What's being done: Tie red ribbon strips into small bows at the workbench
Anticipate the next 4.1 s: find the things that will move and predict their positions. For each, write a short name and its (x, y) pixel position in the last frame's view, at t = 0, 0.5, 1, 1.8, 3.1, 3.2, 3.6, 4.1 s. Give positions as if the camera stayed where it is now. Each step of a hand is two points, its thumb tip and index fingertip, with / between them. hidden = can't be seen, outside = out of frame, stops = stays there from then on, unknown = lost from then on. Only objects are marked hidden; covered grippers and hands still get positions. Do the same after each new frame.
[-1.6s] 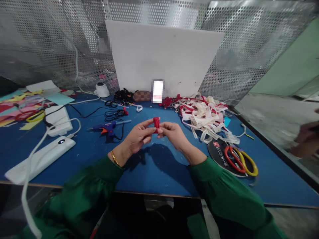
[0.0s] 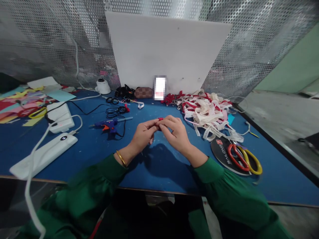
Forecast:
left hand: (160, 126)/(164, 121) (158, 124)/(163, 119) (159, 124)/(163, 118) (159, 123)/(160, 115) (161, 127)/(162, 119) (161, 127)/(161, 119) (163, 128)/(164, 122) (163, 126)/(164, 121)
right hand: (162, 125)/(157, 127) (165, 121)/(164, 117) (162, 123)/(160, 123) (165, 121)/(165, 123) (165, 121)/(168, 125) (164, 121)/(167, 126) (160, 125)/(160, 129) (161, 124)/(159, 128)

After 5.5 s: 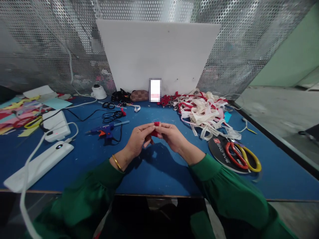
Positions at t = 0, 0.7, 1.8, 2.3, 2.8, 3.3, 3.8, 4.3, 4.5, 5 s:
red ribbon strip: (156, 129) (152, 125) (154, 128) (154, 134) (153, 137) (155, 126) (153, 128) (153, 125) (154, 126) (155, 127)
left hand: (155, 127)/(160, 125) (153, 126)/(155, 124) (155, 125)/(159, 126) (145, 119)/(159, 128) (148, 120)/(162, 133) (150, 121)/(158, 123) (154, 127)/(154, 128) (155, 127)/(155, 126) stops
right hand: (155, 127)/(156, 130) (153, 129)/(156, 129) (159, 127)/(159, 130) (157, 131)/(152, 135) (158, 135)/(156, 139) (158, 124)/(161, 126) (156, 127)/(154, 124) (158, 124)/(158, 125) stops

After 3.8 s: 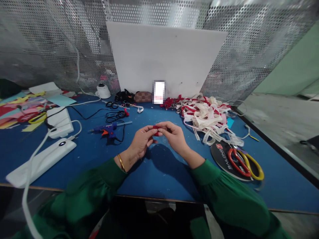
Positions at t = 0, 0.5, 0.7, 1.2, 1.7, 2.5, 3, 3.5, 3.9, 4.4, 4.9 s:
red ribbon strip: (157, 129) (157, 127) (158, 127) (159, 128) (160, 129) (159, 129) (159, 132) (158, 132) (158, 133) (158, 135) (160, 135)
left hand: (158, 129)/(158, 129) (159, 128)/(158, 128) (159, 127)/(159, 128) (159, 129)/(160, 127) (158, 130)/(160, 125) (159, 132)/(160, 126) (160, 132)/(161, 129) (159, 130)/(159, 130) (159, 132)/(159, 134) (162, 136)/(161, 138) (161, 137)/(162, 137)

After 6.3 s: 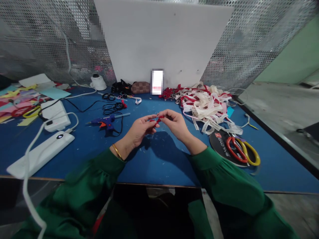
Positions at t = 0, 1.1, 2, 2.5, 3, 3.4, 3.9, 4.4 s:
red ribbon strip: (157, 123) (153, 119) (160, 127) (150, 119) (155, 125) (158, 126) (157, 127) (156, 123)
left hand: (158, 123)/(157, 117) (151, 116)/(153, 118) (157, 121)/(159, 121) (148, 111)/(154, 116) (156, 119)/(160, 126) (156, 117)/(158, 124) (162, 128)/(158, 128) (160, 124)/(160, 122)

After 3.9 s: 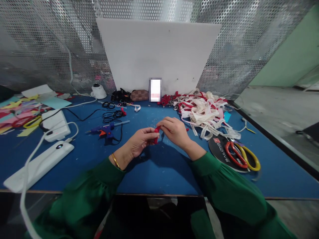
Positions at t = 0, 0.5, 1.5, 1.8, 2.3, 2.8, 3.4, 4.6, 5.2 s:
red ribbon strip: (157, 135) (156, 131) (147, 121) (146, 121) (155, 129) (159, 135) (159, 140) (151, 123) (148, 122)
left hand: (161, 135)/(157, 136) (159, 132)/(159, 129) (147, 120)/(146, 113) (147, 119)/(145, 113) (157, 132)/(158, 127) (159, 138)/(163, 133) (160, 137)/(161, 140) (151, 124)/(155, 120) (149, 120)/(149, 113)
right hand: (161, 125)/(157, 127) (160, 125)/(156, 127) (154, 132)/(152, 128) (157, 132)/(155, 133) (158, 128)/(159, 129) (160, 128)/(162, 129) (159, 130)/(162, 131) (156, 126)/(155, 125) (152, 132)/(150, 133)

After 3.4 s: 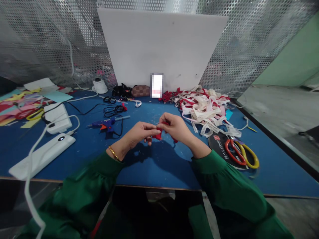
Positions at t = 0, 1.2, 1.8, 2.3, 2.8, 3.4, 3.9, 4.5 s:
red ribbon strip: (159, 135) (151, 118) (148, 117) (154, 119) (155, 121) (157, 126) (157, 125) (156, 129)
left hand: (160, 132)/(160, 135) (150, 119)/(155, 115) (149, 115)/(149, 108) (154, 123)/(157, 117) (156, 123)/(159, 119) (157, 125)/(161, 119) (156, 122)/(157, 114) (154, 119)/(161, 122)
right hand: (159, 125)/(161, 126) (156, 121)/(155, 120) (152, 127)/(150, 128) (158, 119)/(155, 123) (162, 116)/(161, 117) (160, 122)/(156, 116) (172, 113)/(163, 114) (158, 121)/(156, 123)

